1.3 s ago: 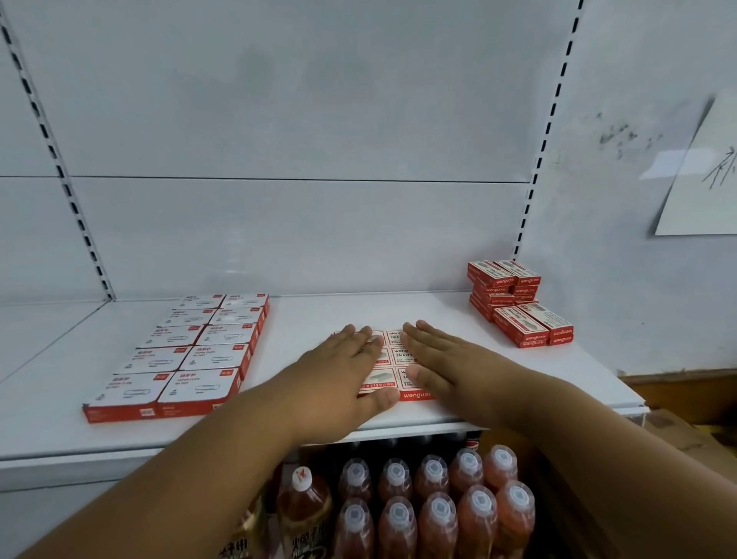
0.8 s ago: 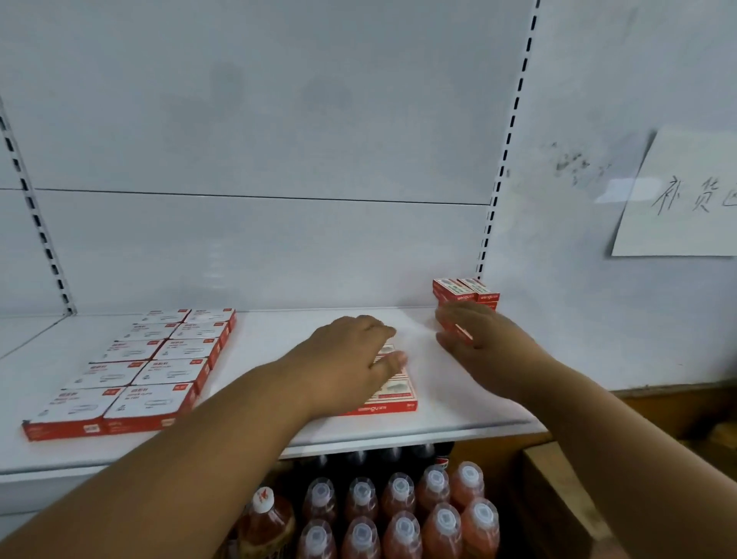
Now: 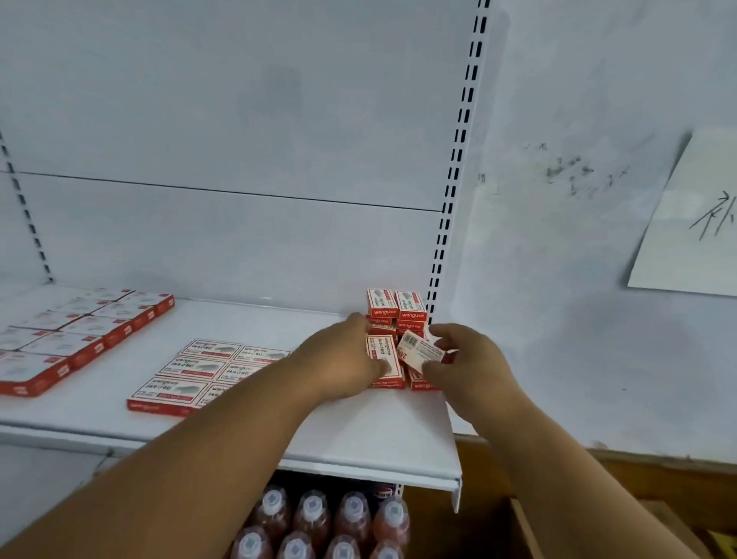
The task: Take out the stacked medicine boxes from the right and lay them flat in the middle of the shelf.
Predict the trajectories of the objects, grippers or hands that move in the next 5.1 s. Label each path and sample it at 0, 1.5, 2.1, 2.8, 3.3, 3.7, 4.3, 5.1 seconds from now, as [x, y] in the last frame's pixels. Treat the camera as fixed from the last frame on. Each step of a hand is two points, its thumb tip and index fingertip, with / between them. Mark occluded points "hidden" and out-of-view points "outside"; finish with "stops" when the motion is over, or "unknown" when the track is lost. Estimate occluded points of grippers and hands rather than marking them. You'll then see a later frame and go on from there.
red and white staple box: [383, 356] [187, 299] [211, 312] [231, 334] [232, 335] [230, 336] stops
red and white staple box: [419, 350] [243, 314] [273, 311] [271, 339] [261, 338] [261, 339] [272, 339] [272, 339]
red and white staple box: [387, 384] [387, 384] [387, 384] [387, 384] [387, 384] [387, 384] [387, 384] [378, 357]
red and white staple box: [424, 380] [424, 380] [424, 380] [424, 380] [424, 380] [424, 380] [419, 367] [412, 348]
left hand: [390, 365]/[378, 332] [189, 305]/[205, 286] [215, 304]/[225, 295] [231, 323]/[242, 325] [230, 321]/[239, 322] [230, 321]/[241, 324] [325, 352]/[340, 340] [383, 363]/[387, 331]
right hand: [426, 363]/[427, 326] [261, 321]/[259, 307] [279, 304]/[290, 298] [278, 329]/[294, 339] [260, 331]/[275, 329] [258, 333]/[271, 336] [373, 332]/[385, 328] [416, 351]/[419, 338]

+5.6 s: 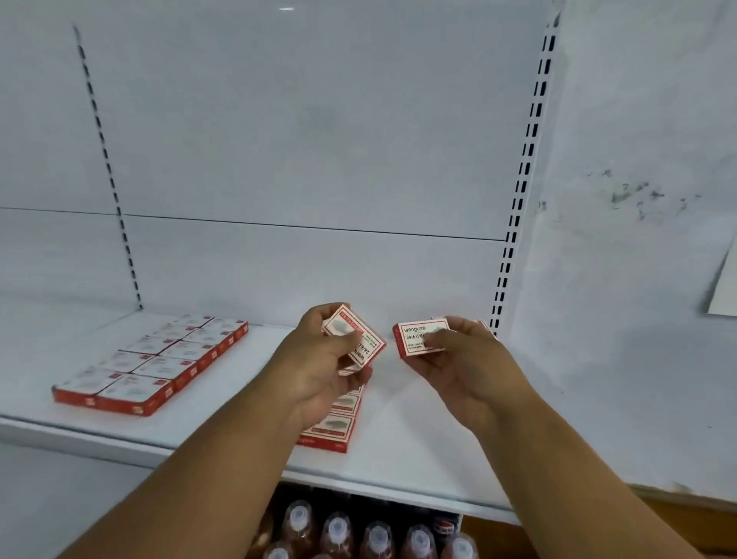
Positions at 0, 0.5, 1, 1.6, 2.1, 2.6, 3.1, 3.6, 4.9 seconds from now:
red and white staple box: [354, 338] [306, 319] [318, 348] [323, 349] [317, 348] stops
red and white staple box: [421, 337] [352, 323] [348, 352] [342, 350] hidden hidden hidden hidden [349, 351]
red and white staple box: [447, 330] [447, 330] [447, 330] [447, 330] [447, 330] [445, 331] [406, 314] [319, 334] [266, 402]
red and white staple box: [478, 332] [478, 332] [478, 332] [478, 332] [485, 327] [492, 322] [477, 311] [389, 338] [315, 409]
left hand: [359, 337]/[355, 310] [296, 319]/[316, 293] [306, 336]/[323, 337] [308, 336]/[323, 334] [388, 310]/[396, 308] [452, 328]/[435, 346] [398, 329]/[409, 301] [298, 328]/[315, 314] [266, 410]/[284, 378]
right hand: [421, 341]/[430, 319] [360, 323]/[366, 319] [361, 346]/[358, 345] [347, 345]/[351, 342] [439, 314]/[446, 301] [501, 335]/[517, 299] [482, 307]/[499, 297] [403, 340]/[394, 323] [302, 426]/[304, 403]

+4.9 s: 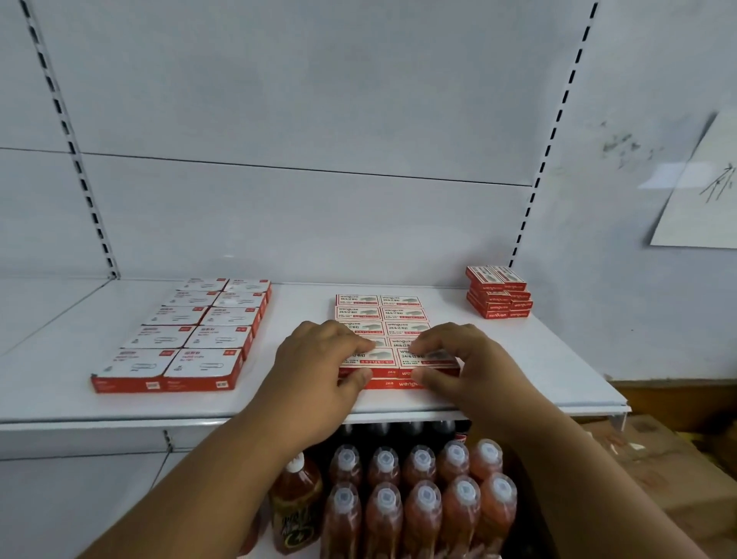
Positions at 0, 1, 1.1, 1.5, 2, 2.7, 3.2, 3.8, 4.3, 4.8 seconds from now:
red and white staple box: [485, 275] [485, 275] [485, 275] [495, 276] [489, 255] [411, 243] [350, 260] [356, 286] [364, 328] [369, 334]
red and white staple box: [509, 275] [509, 275] [509, 275] [513, 275] [528, 269] [489, 248] [417, 268] [426, 295] [411, 331] [409, 334]
left hand: [374, 362]/[377, 330] [498, 296]/[501, 280] [508, 284]/[507, 275] [494, 277]/[482, 290] [476, 269]/[484, 260] [413, 248]/[415, 231] [355, 252]/[356, 244] [361, 283]/[352, 270] [361, 315]/[355, 315] [367, 320]/[365, 321]
right hand: [412, 371]/[409, 350] [512, 298]/[507, 289] [523, 288]/[517, 277] [518, 277]/[524, 280] [532, 271]/[532, 263] [471, 261]/[471, 245] [413, 286]/[408, 276] [439, 292]/[434, 282] [426, 322]/[421, 312] [419, 323]/[418, 329]

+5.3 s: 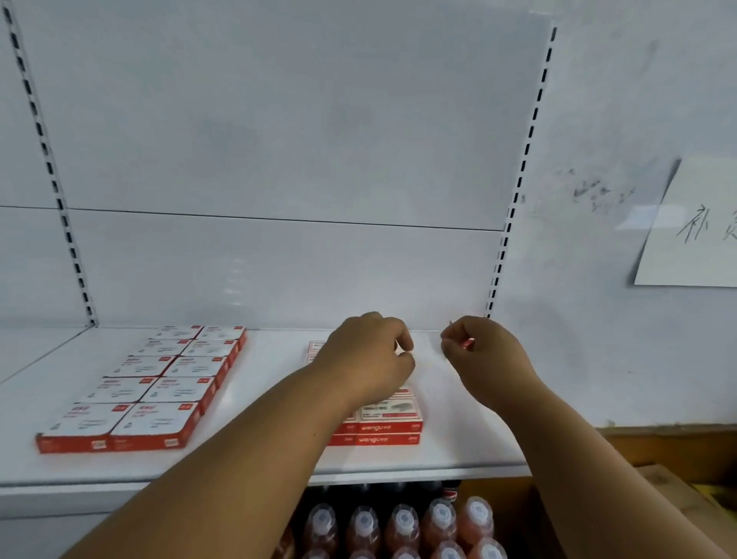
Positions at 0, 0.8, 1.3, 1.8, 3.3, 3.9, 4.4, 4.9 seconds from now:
red and white staple box: [470, 331] [469, 327] [398, 282] [337, 318] hidden hidden [329, 367] [329, 367]
red and white staple box: [493, 327] [495, 320] [455, 282] [398, 321] hidden hidden [381, 367] [381, 367]
red and white staple box: [471, 351] [471, 351] [471, 351] hidden [470, 337] [450, 305] [357, 299] [333, 346]
red and white staple box: [498, 349] [498, 349] hidden hidden [487, 334] [485, 306] [423, 307] [370, 346]
left hand: [410, 349]/[413, 342] [466, 329]/[458, 302] [390, 286]/[385, 262] [333, 307]/[336, 291] [470, 334]/[454, 314] [466, 330]/[450, 285] [360, 288]/[367, 274] [319, 335]/[337, 331]
right hand: [447, 339]/[444, 342] [501, 319]/[500, 304] [454, 298]/[447, 281] [404, 314]/[398, 296] [486, 334]/[484, 325] [491, 318]/[483, 307] [425, 309]/[427, 295] [384, 342]/[373, 345]

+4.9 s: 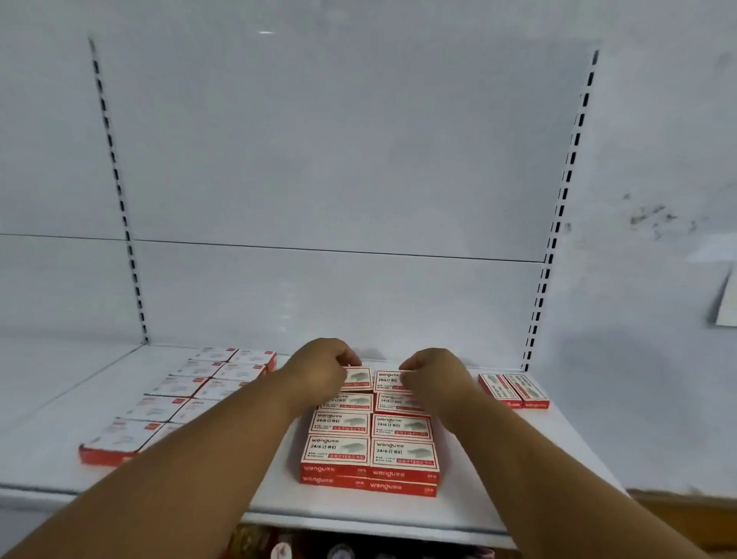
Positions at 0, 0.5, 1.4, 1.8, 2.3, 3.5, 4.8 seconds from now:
red and white staple box: [500, 390] [500, 390] [501, 377] [445, 329] [345, 333] [353, 368] [353, 368]
red and white staple box: [527, 390] [527, 390] [526, 377] [492, 330] [405, 347] [399, 371] [399, 371]
left hand: [342, 365]/[360, 362] [357, 368]/[371, 370] [514, 397]/[497, 341] [454, 360]/[455, 306] [342, 340]/[345, 307] [347, 339]/[359, 345] [347, 450]/[345, 410]
right hand: [407, 377]/[395, 380] [418, 370]/[413, 368] [527, 401]/[512, 350] [479, 349]/[487, 318] [413, 354]/[412, 328] [415, 346]/[408, 366] [402, 420]/[409, 403]

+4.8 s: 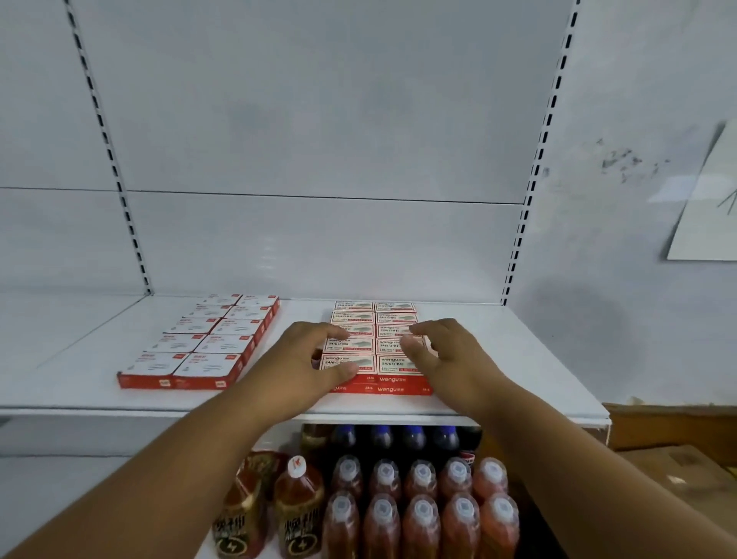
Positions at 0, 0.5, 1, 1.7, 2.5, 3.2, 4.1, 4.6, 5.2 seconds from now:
left hand: [359, 362]/[353, 333] [353, 373]/[348, 337] [357, 378]/[348, 339] [370, 371]/[382, 327] [380, 375]/[378, 318] [381, 379]/[369, 314] [372, 331]/[374, 306] [362, 304]/[362, 286] [352, 297]/[359, 291]
right hand: [404, 337]/[407, 328] [389, 382]/[401, 357] [393, 387]/[400, 358] [384, 381]/[385, 337] [382, 383]/[381, 326] [379, 360]/[386, 315] [383, 327]/[374, 313] [390, 291]/[390, 290] [389, 295]/[388, 294]

